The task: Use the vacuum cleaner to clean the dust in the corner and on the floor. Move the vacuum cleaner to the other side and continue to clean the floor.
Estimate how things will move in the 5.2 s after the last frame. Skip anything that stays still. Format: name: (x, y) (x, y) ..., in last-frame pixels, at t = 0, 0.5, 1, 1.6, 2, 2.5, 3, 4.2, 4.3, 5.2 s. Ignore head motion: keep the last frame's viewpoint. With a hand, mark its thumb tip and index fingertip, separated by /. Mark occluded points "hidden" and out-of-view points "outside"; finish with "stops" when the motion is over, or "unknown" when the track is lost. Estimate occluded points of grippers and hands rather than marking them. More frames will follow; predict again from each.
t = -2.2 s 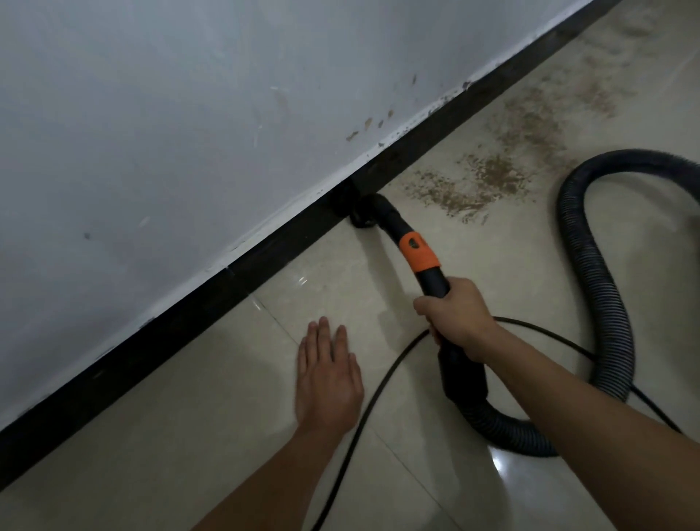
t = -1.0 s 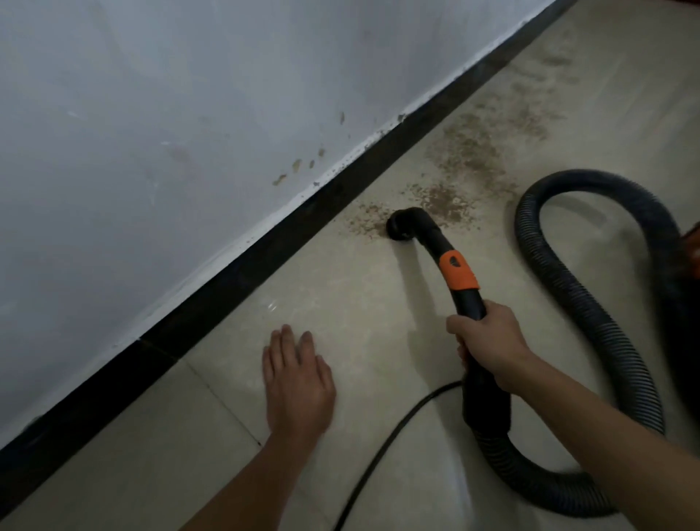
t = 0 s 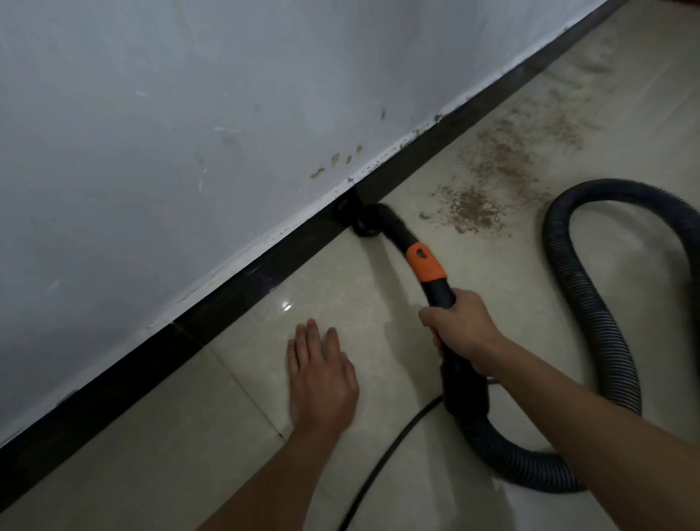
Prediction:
black vacuum hose wand with orange collar: (425, 263) (584, 324) (488, 241) (465, 265) (614, 371) (693, 458) (599, 287) hidden hidden hidden
left hand: (338, 356)/(328, 336) (338, 360)/(325, 338) (339, 358)/(329, 337) (337, 356)/(325, 336) (345, 363)/(325, 345) (389, 375)/(381, 342) (405, 375)/(392, 343) unknown
right hand: (423, 318)/(432, 314) (576, 386)/(591, 386) (481, 289)/(491, 286) (468, 316)/(478, 312) (620, 443)/(637, 438) outside (566, 339)/(581, 337) unknown

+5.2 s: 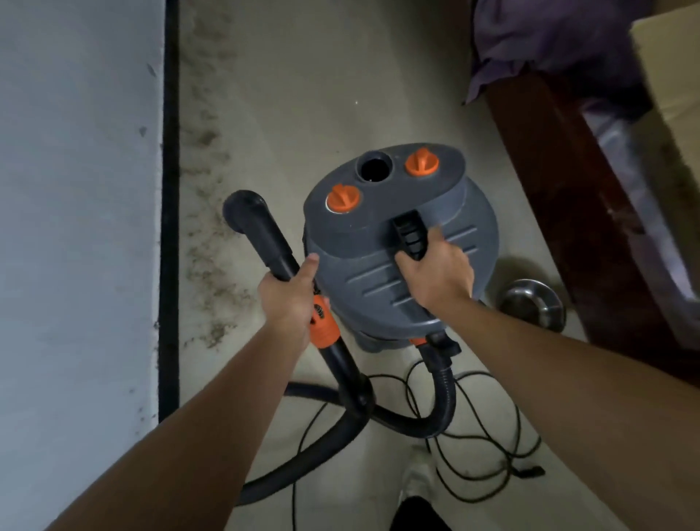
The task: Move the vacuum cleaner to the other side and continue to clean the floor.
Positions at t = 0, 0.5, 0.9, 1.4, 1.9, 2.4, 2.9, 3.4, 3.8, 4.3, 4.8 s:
black vacuum hose wand with orange collar: (320, 321) (331, 226) (321, 153) (307, 71) (292, 22) (250, 72) (145, 169) (134, 269) (172, 414) outside outside
grey and steel vacuum cleaner canister: (399, 243) (375, 159) (368, 99) (344, 37) outside outside (303, 48) (303, 48) (303, 48) hidden hidden
black power cord with plug: (299, 449) (299, 449) (299, 449) (299, 449) (299, 449) (299, 449) (299, 449) (299, 449) (299, 449) (299, 449) outside
left hand: (313, 256)/(303, 273) (329, 173)/(313, 187) (318, 103)/(306, 119) (297, 24)/(290, 45) outside/(274, 1) (214, 36)/(226, 57) (87, 163)/(122, 177) (84, 405)/(128, 399) outside outside outside
right hand: (400, 252)/(426, 249) (375, 135)/(397, 135) (362, 63)/(381, 65) outside outside outside (141, 158)/(182, 172) (121, 265)/(206, 264) (222, 417)/(228, 400) outside outside

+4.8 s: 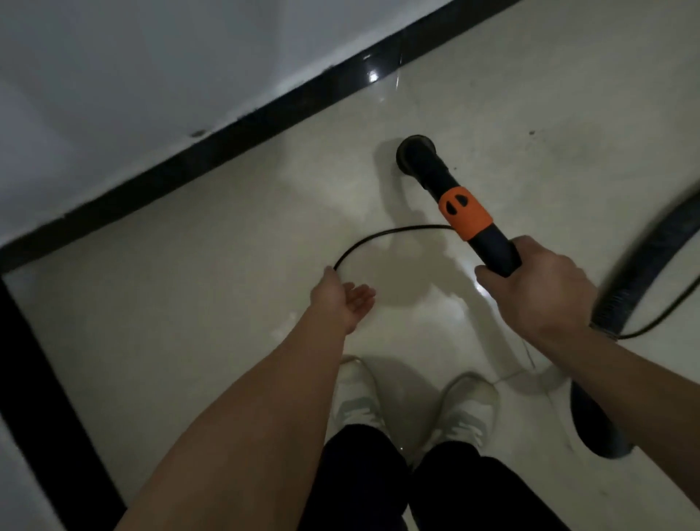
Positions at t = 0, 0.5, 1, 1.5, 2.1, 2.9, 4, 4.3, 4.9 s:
black vacuum hose wand with orange collar: (465, 214) (444, 200) (266, 184) (214, 232) (216, 241) (597, 297) (591, 215) (506, 226) (699, 207)
black power cord with plug: (339, 264) (259, 292) outside outside outside (686, 199) stops
left hand: (333, 266)/(359, 285) (273, 283)/(283, 285) outside outside outside (134, 206)/(123, 169) (376, 224)/(365, 219) (366, 215)/(357, 186) (447, 201)/(435, 176)
right hand: (481, 268)/(505, 267) (467, 255)/(491, 251) (335, 276)/(369, 262) (254, 338)/(262, 336) (245, 343)/(250, 337) (585, 432)/(651, 457) (566, 270)/(583, 274) (509, 277)/(525, 272) (643, 268)/(651, 265)

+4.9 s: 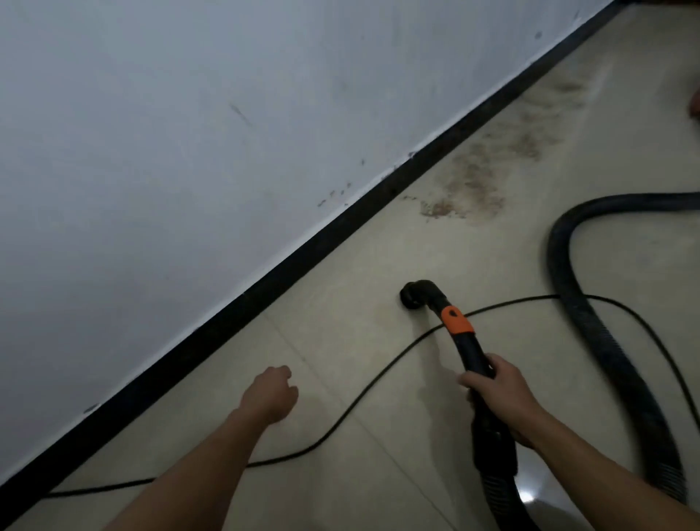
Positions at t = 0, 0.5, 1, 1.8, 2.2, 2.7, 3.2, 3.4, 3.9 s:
black vacuum hose wand with orange collar: (457, 322) (531, 274) (509, 247) (474, 226) (457, 216) (439, 198) (525, 231) (573, 243) (560, 221)
left hand: (295, 384)/(288, 369) (382, 320)/(373, 309) (402, 251)/(382, 242) (400, 247)/(391, 234) (400, 247)/(391, 235) (400, 246)/(390, 234) (397, 249)/(389, 240) (400, 249)/(389, 240) (435, 245)/(428, 232)
right hand: (460, 380)/(468, 376) (523, 323)/(532, 321) (506, 291)/(512, 286) (475, 266)/(482, 262) (464, 253)/(469, 247) (440, 233)/(446, 229) (533, 273)/(541, 272) (569, 290)/(577, 289) (546, 261)/(553, 260)

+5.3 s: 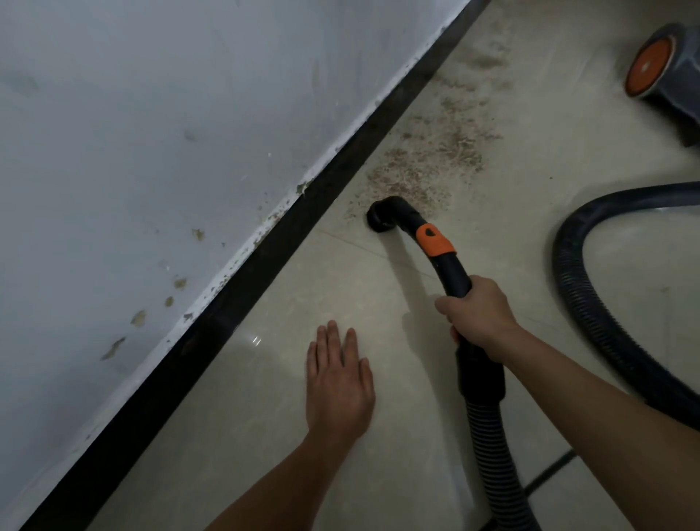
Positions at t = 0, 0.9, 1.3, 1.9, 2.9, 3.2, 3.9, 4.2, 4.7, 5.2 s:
black vacuum hose wand with orange collar: (434, 241) (427, 344) (371, 347) (412, 345) (485, 248) (510, 237) (525, 168) (483, 197) (424, 228) (369, 249)
left hand: (364, 358)/(347, 330) (351, 362)/(346, 334) (295, 424)/(288, 399) (408, 289)/(400, 301) (455, 263)/(452, 305) (499, 284)/(484, 277) (499, 205)/(495, 196) (465, 242)/(458, 235) (412, 282)/(409, 275) (360, 301)/(355, 293)
right hand: (439, 304)/(448, 297) (457, 429)/(465, 415) (395, 427)/(405, 408) outside/(424, 511) (546, 296)/(545, 284) (550, 284)/(561, 269) (558, 283)/(565, 273) (561, 281)/(566, 275) (558, 281)/(566, 275) (485, 274)/(500, 261)

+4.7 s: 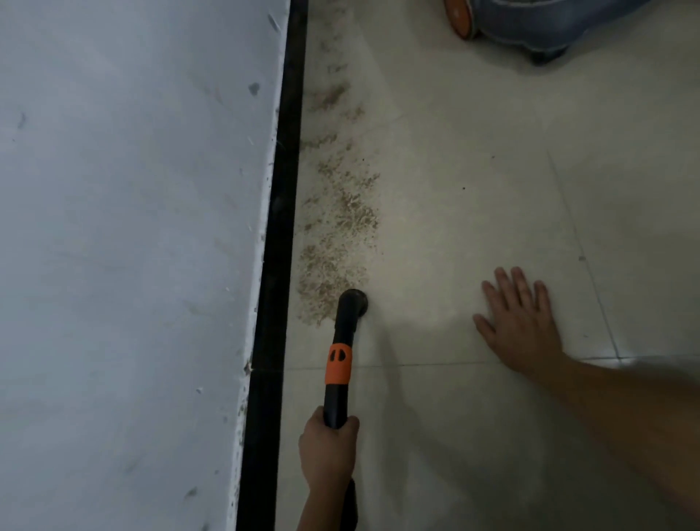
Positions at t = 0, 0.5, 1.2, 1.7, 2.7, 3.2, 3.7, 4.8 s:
black vacuum hose wand with orange collar: (339, 365) (318, 395) (280, 340) (282, 321) (304, 364) (313, 373) (324, 360) (361, 336)
left hand: (353, 424)/(347, 423) (333, 449)/(324, 448) (297, 385)/(290, 384) (299, 364)/(293, 364) (323, 413)/(316, 412) (330, 425)/(323, 422) (341, 415)/(333, 412) (370, 391)/(363, 384)
right hand: (481, 316)/(494, 289) (424, 338)/(434, 307) (419, 336)/(432, 305) (423, 334)/(436, 303) (418, 335)/(433, 304) (420, 334)/(433, 305) (420, 335)/(432, 305) (483, 278)/(495, 249)

